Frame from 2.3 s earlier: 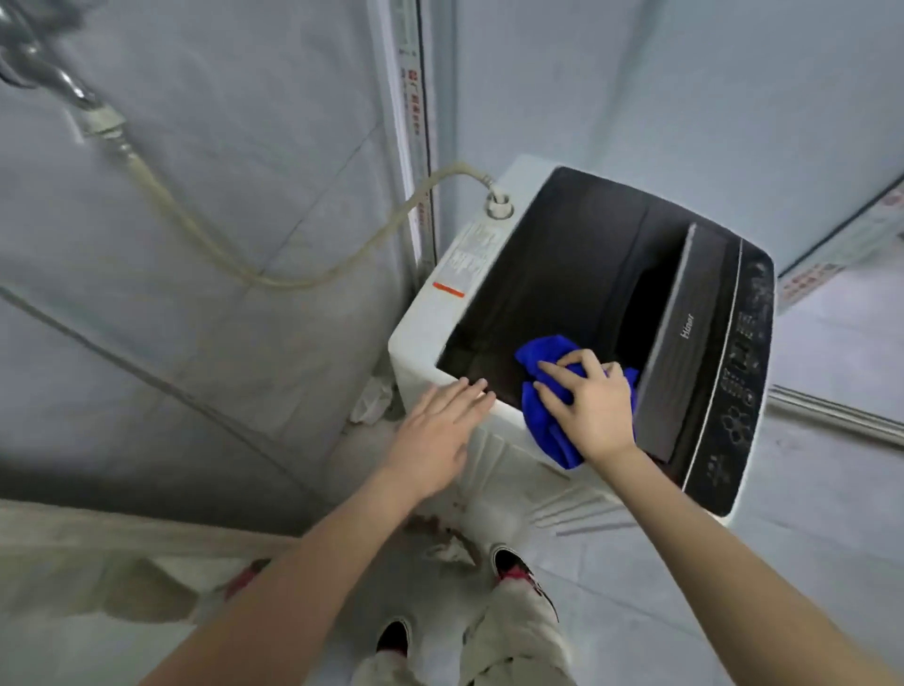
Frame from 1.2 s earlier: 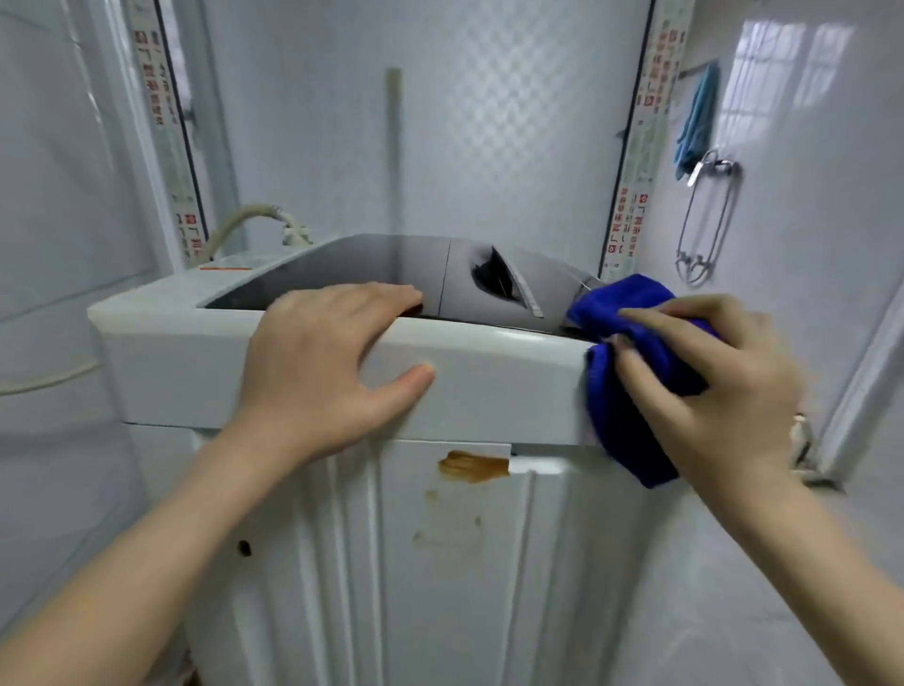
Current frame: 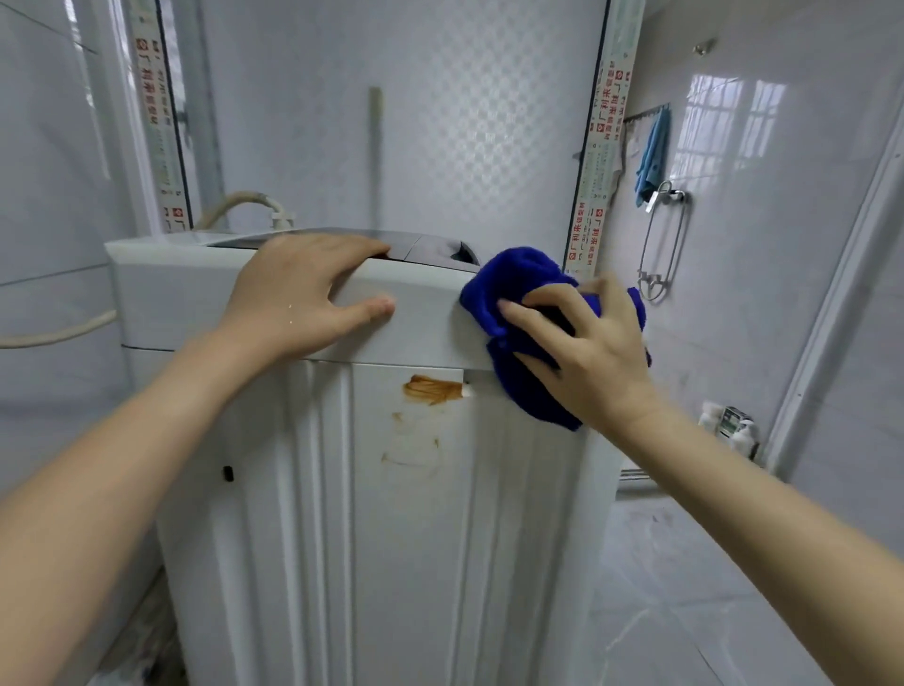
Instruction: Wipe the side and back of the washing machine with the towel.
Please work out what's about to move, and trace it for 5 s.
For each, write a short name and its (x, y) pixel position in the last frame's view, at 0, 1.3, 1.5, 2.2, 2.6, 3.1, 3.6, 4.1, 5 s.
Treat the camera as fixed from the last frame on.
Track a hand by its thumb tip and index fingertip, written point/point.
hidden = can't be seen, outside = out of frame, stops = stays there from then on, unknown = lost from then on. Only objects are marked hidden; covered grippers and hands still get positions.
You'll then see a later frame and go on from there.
blue towel: (534, 322) (410, 292) (431, 338) (321, 280) (333, 273) (214, 274) (229, 274) (241, 334) (321, 490)
left hand: (391, 297)/(383, 248) (302, 320)/(306, 247) (279, 331)/(272, 249) (205, 390)/(115, 301) (189, 421)/(116, 346) (197, 431)/(124, 368) (192, 481)/(140, 425) (195, 490)/(150, 436) (228, 511)/(138, 463)
right hand: (516, 316)/(519, 294) (386, 269)/(389, 251) (411, 322)/(408, 306) (296, 255)/(288, 244) (303, 238)/(306, 225) (173, 253)/(177, 242) (184, 250)/(191, 238) (214, 332)/(206, 330) (293, 495)/(278, 476)

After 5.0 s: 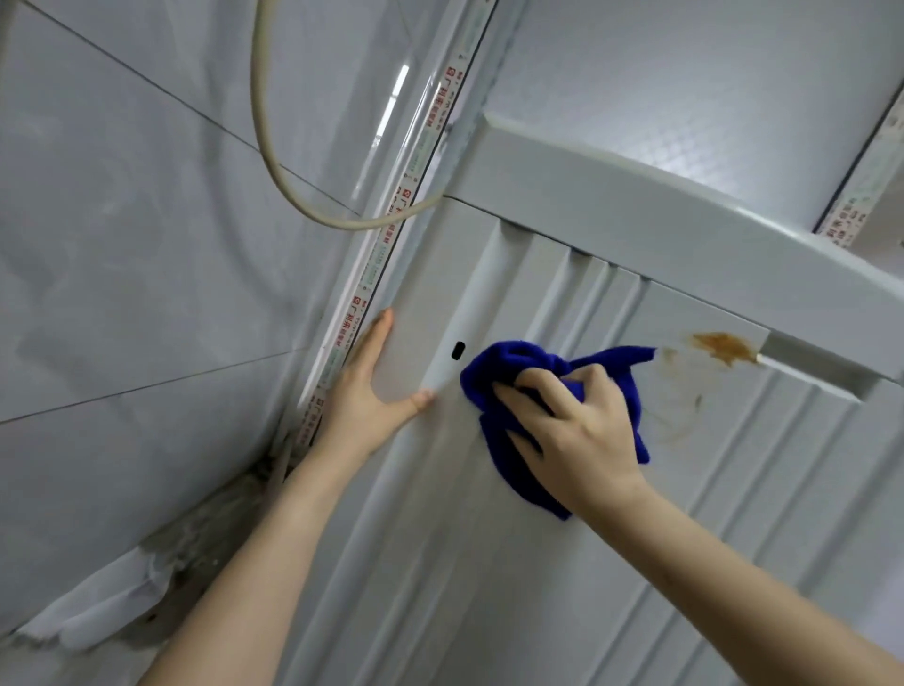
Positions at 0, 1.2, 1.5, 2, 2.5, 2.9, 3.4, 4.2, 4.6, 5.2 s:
blue towel: (544, 403) (614, 331) (578, 473) (620, 511) (671, 515) (722, 420) (723, 429) (776, 589) (772, 620) outside
left hand: (430, 391)/(387, 306) (427, 391)/(384, 310) (427, 386)/(398, 322) (494, 411)/(485, 350) (516, 418)/(500, 353) (518, 412)/(506, 349) (522, 415)/(517, 355) (589, 461)/(615, 404) (588, 492)/(612, 437) (588, 543)/(604, 489)
right hand: (513, 395)/(505, 371) (598, 310)/(610, 294) (564, 456)/(584, 434) (607, 497)/(630, 471) (659, 500)/(678, 478) (712, 409)/(728, 399) (712, 418)/(733, 407) (769, 577)/(787, 561) (767, 617)/(789, 605) outside

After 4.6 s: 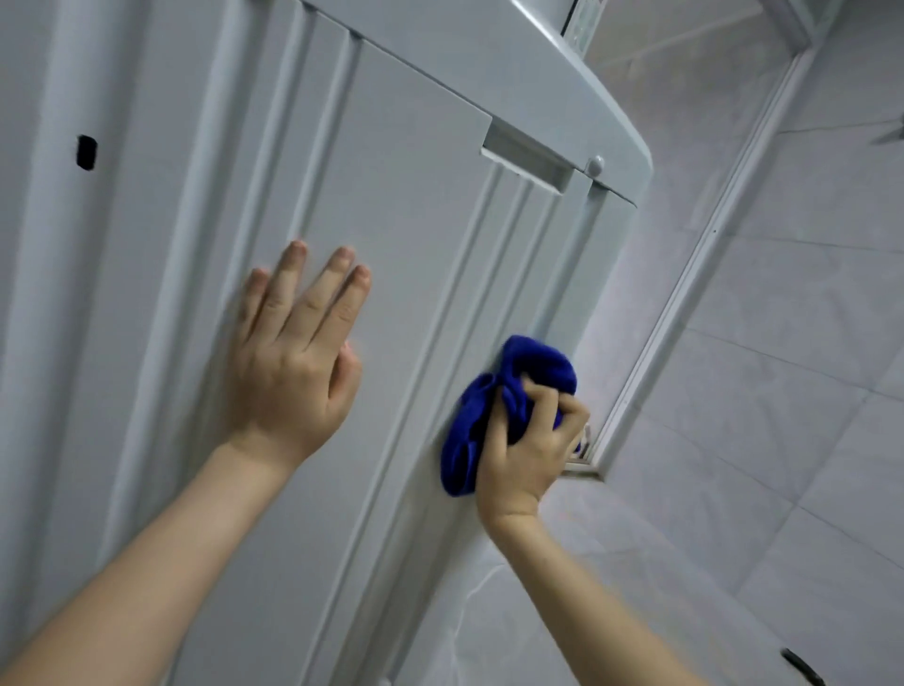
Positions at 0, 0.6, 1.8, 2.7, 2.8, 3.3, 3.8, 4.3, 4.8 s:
blue towel: (506, 400) (471, 516) (427, 585) (487, 357) (486, 356) (475, 328) (411, 403) (335, 539) (300, 431)
left hand: (336, 330)/(352, 260) (345, 384)/(353, 323) (343, 411)/(350, 354) (329, 419)/(338, 366) (315, 419)/(315, 361) (306, 432)/(302, 370) (307, 429)/(306, 368) (216, 401)/(223, 342) (116, 377)/(107, 306)
right hand: (502, 399)/(516, 385) (470, 506)/(489, 484) (421, 565)/(447, 548) (476, 353)/(499, 346) (466, 356)/(488, 351) (460, 322)/(483, 312) (398, 396)/(420, 379) (318, 541)/(340, 508) (277, 436)/(296, 406)

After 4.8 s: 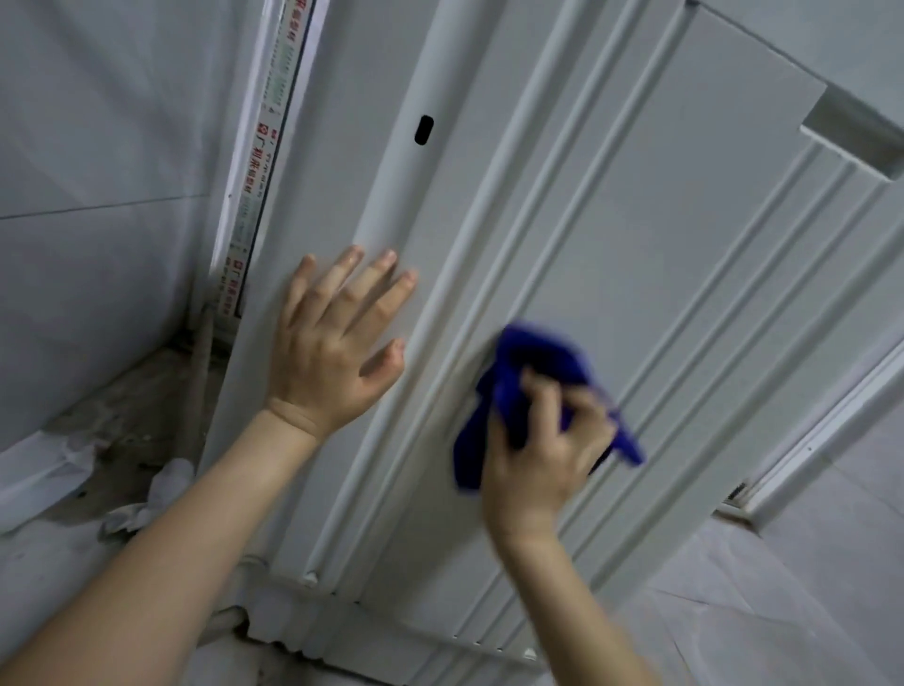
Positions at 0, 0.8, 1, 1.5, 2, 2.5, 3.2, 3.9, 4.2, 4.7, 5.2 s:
blue towel: (525, 399) (505, 323) (550, 211) (524, 178) (427, 193) (371, 281) (356, 351) (277, 528) (307, 453) (285, 464) (364, 425)
left hand: (395, 323)/(402, 263) (354, 287)/(350, 209) (344, 282)/(343, 212) (317, 298)/(315, 227) (283, 304)/(271, 232) (264, 334)/(261, 248) (264, 334)/(258, 249) (260, 371)/(256, 277) (262, 373)/(259, 277) (266, 388)/(258, 284) (309, 385)/(293, 291)
right hand: (503, 399)/(526, 375) (481, 311)/(499, 289) (526, 202)/(549, 185) (502, 166)/(525, 151) (395, 185)/(408, 166) (317, 293)/(363, 250) (318, 375)/(371, 329) (245, 537)/(299, 521) (273, 460)/(321, 457) (260, 460)/(296, 464) (338, 429)/(373, 427)

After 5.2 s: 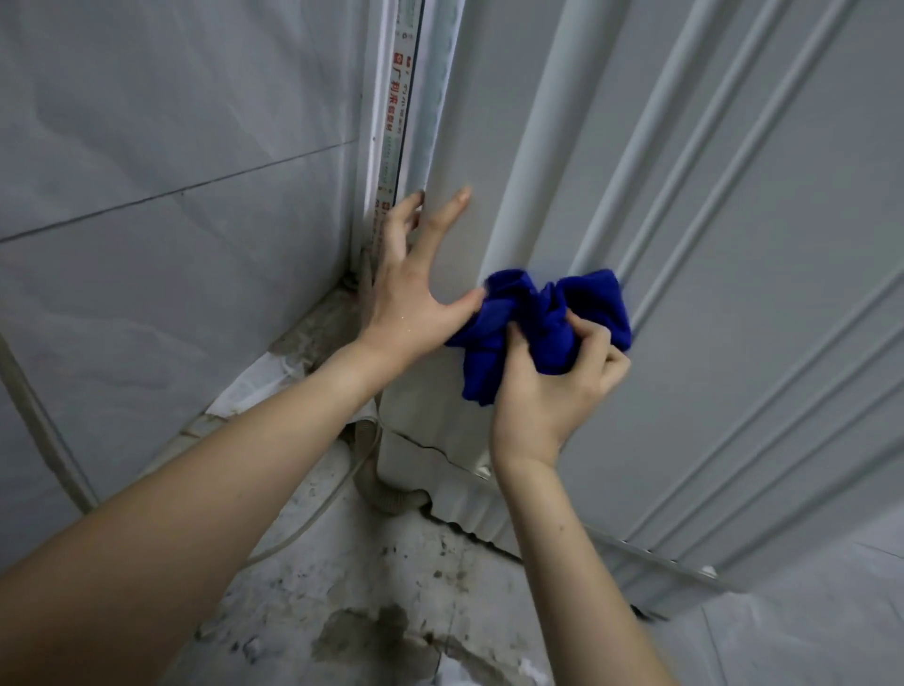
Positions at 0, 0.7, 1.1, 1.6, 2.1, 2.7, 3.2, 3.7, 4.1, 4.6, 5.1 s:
blue towel: (537, 325) (558, 393) (609, 332) (690, 337) (659, 437) (688, 431) (756, 452) (718, 507) (718, 548) (860, 486) (760, 567)
left hand: (481, 289)/(463, 194) (500, 285)/(492, 190) (522, 280)/(529, 201) (578, 270)/(597, 192) (616, 286)/(642, 212) (709, 282)/(750, 203) (710, 310)/(740, 239) (714, 312)/(742, 242) (714, 316)/(749, 246) (716, 314)/(752, 244) (714, 317)/(749, 253)
right hand: (511, 329)/(546, 326) (547, 402)/(584, 397) (601, 326)/(647, 325) (682, 326)/(747, 312) (643, 425)/(704, 407) (685, 416)/(755, 407) (759, 439)/(836, 434) (713, 494)/(780, 483) (720, 537)/(772, 526) (846, 459)/outside (756, 529)/(782, 545)

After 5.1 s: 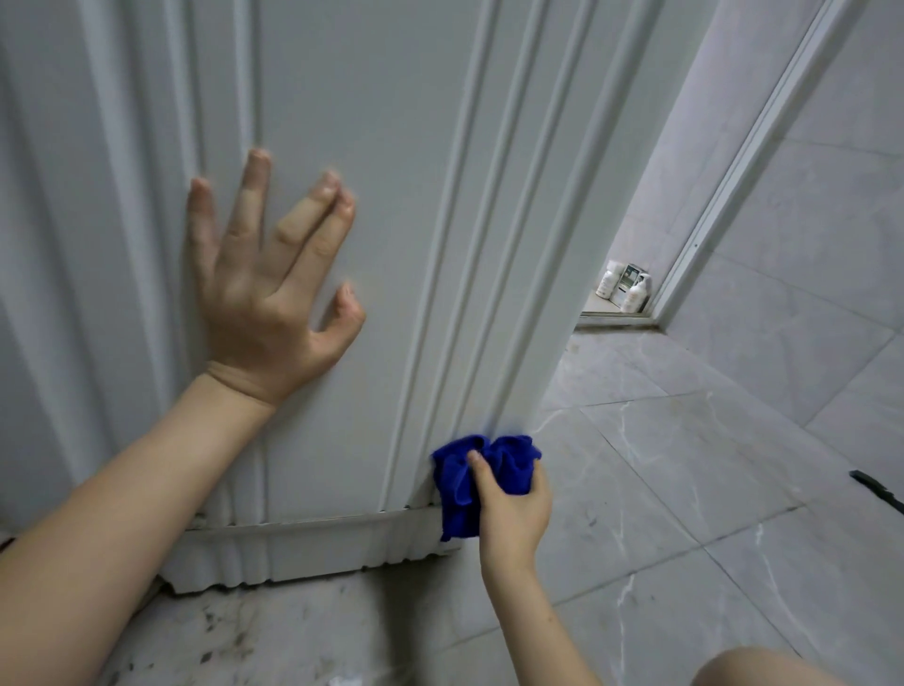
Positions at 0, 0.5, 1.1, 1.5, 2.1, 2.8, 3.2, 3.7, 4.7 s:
blue towel: (480, 478) (479, 485) (464, 499) (412, 524) (325, 487) (245, 403) (264, 503) (307, 530) (387, 480)
left hand: (340, 267)/(334, 190) (363, 290)/(375, 212) (355, 360)/(375, 302) (282, 370)/(294, 313) (169, 373)/(155, 303) (111, 387)/(66, 304) (109, 386)/(68, 304) (128, 387)/(85, 303) (265, 362)/(233, 288)
right hand: (466, 448)/(495, 449) (451, 469)/(493, 460) (433, 481)/(480, 473) (375, 515)/(431, 499) (270, 475)/(366, 447) (168, 412)/(291, 366) (220, 499)/(293, 465) (273, 516)/(345, 495) (372, 451)/(437, 440)

